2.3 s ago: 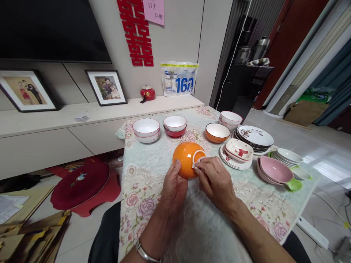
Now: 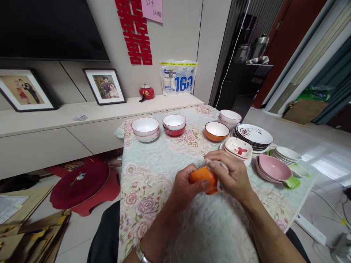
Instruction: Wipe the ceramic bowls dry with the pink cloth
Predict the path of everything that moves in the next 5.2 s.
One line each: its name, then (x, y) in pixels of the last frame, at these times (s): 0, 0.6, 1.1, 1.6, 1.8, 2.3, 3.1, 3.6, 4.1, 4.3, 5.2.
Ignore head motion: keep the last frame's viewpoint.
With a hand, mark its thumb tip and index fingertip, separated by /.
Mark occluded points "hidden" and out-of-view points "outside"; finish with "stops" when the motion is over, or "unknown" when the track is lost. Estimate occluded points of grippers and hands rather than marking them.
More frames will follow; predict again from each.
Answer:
orange ceramic bowl: (203, 179) (199, 165) (206, 169) (213, 169) (212, 178) (194, 178) (194, 171) (207, 168) (191, 159) (193, 160) (203, 175)
pink cloth: (216, 168) (213, 156) (225, 165) (237, 170) (231, 170) (195, 172) (198, 163) (228, 168) (201, 165) (201, 169) (217, 177)
left hand: (210, 182)/(201, 180) (196, 167)/(194, 164) (198, 171)/(196, 168) (198, 169)/(201, 166) (206, 178)/(200, 176) (213, 185)/(203, 180) (203, 173)/(199, 170) (199, 173)/(199, 162) (178, 156)/(187, 149) (180, 156)/(191, 150) (208, 178)/(205, 174)
right hand: (210, 162)/(205, 162) (212, 156)/(207, 149) (221, 148)/(215, 147) (227, 145)/(224, 150) (220, 152)/(218, 157) (198, 171)/(195, 167) (202, 169)/(195, 153) (225, 145)/(214, 145) (203, 164)/(204, 144) (206, 163)/(204, 145) (214, 159)/(206, 151)

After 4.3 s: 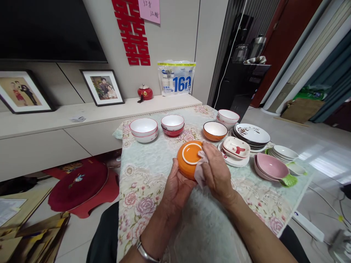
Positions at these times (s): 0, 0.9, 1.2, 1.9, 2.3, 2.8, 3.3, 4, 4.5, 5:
orange ceramic bowl: (191, 160) (202, 174) (201, 164) (199, 157) (195, 162) (204, 174) (207, 175) (198, 165) (191, 163) (191, 161)
pink cloth: (200, 169) (215, 176) (224, 169) (216, 175) (192, 181) (203, 171) (203, 185) (198, 179) (194, 179) (191, 179)
left hand: (179, 156)/(189, 150) (207, 178)/(203, 174) (187, 161)/(192, 154) (183, 157)/(189, 154) (190, 161)/(188, 153) (191, 161)/(206, 160) (196, 164)/(203, 160) (195, 165)/(189, 152) (183, 157)/(183, 151) (182, 159)/(182, 148)
right hand: (204, 163)/(202, 145) (212, 158)/(204, 151) (217, 148)/(211, 149) (208, 162)/(207, 162) (194, 185)/(196, 186) (210, 163)/(211, 145) (203, 179)/(193, 185) (194, 174)/(192, 178) unknown

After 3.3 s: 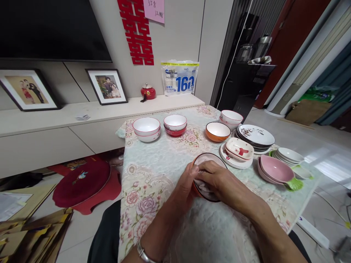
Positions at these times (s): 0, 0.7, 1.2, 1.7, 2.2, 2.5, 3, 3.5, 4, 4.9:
orange ceramic bowl: (209, 176) (200, 166) (193, 163) (193, 161) (195, 159) (195, 162) (194, 159) (196, 158) stops
pink cloth: (205, 186) (200, 179) (196, 179) (193, 179) (198, 175) (196, 177) (194, 180) (199, 174) (204, 172) (199, 176)
left hand: (198, 165)/(205, 161) (197, 165)/(191, 152) (185, 157)/(185, 151) (184, 159)/(184, 148) (193, 162)/(182, 149) (185, 159)/(183, 149) (186, 158)/(184, 149) (193, 162)/(190, 151) (194, 163)/(191, 151) (189, 160)/(189, 150)
right hand: (205, 180)/(195, 185) (196, 174)/(194, 179) unknown

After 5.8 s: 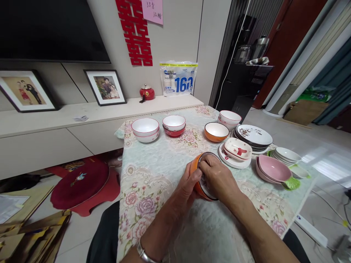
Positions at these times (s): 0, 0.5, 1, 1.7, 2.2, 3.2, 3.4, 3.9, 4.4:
orange ceramic bowl: (205, 175) (200, 166) (196, 166) (194, 163) (193, 164) (207, 177) (207, 177) (202, 171) (195, 168)
pink cloth: (205, 184) (210, 180) (200, 185) (198, 182) (200, 177) (204, 181) (203, 184) (206, 182) (202, 167)
left hand: (202, 169)/(204, 158) (199, 166)/(193, 153) (188, 159)/(190, 154) (190, 159)/(186, 151) (185, 158)/(185, 151) (196, 166)/(205, 161) (196, 165)/(206, 162) (198, 166)/(198, 156) (189, 159)/(189, 154)
right hand: (204, 169)/(201, 173) (201, 169)/(195, 172) (202, 186)/(200, 189) (200, 184)/(198, 187) (203, 185)/(198, 187) (204, 180)/(198, 182) (203, 171)/(198, 177) (199, 179)/(192, 174) (209, 173)/(199, 174)

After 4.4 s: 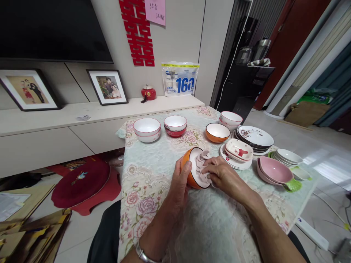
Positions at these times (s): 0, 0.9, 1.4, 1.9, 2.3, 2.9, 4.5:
orange ceramic bowl: (196, 168) (206, 177) (207, 174) (205, 178) (201, 171) (205, 176) (199, 172)
pink cloth: (203, 167) (216, 176) (217, 176) (214, 172) (215, 177) (212, 166) (202, 182)
left hand: (191, 159)/(190, 154) (212, 180)/(204, 160) (216, 188)/(201, 157) (213, 184)/(202, 162) (212, 181)/(195, 155) (210, 178)/(203, 164) (195, 165)/(194, 170)
right hand: (210, 174)/(200, 175) (216, 163)/(208, 158) (218, 162)/(211, 156) (216, 164)/(206, 155) (209, 166)/(206, 165) (218, 163)/(208, 154) (199, 182)/(195, 188)

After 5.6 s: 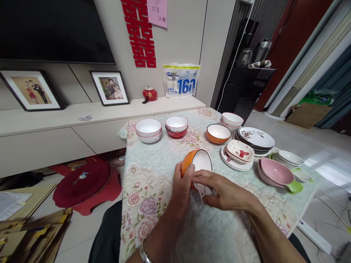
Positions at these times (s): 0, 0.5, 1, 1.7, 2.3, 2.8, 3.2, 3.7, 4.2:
orange ceramic bowl: (197, 167) (198, 163) (195, 165) (195, 164) (196, 164) (197, 162) (203, 169) (204, 176) (204, 168)
pink cloth: (202, 189) (202, 180) (201, 183) (200, 186) (201, 186) (196, 183) (216, 161) (209, 163) (220, 159)
left hand: (192, 163)/(192, 161) (197, 165)/(191, 153) (191, 161)/(187, 154) unknown
right hand: (209, 197)/(189, 188) (199, 184)/(192, 180) unknown

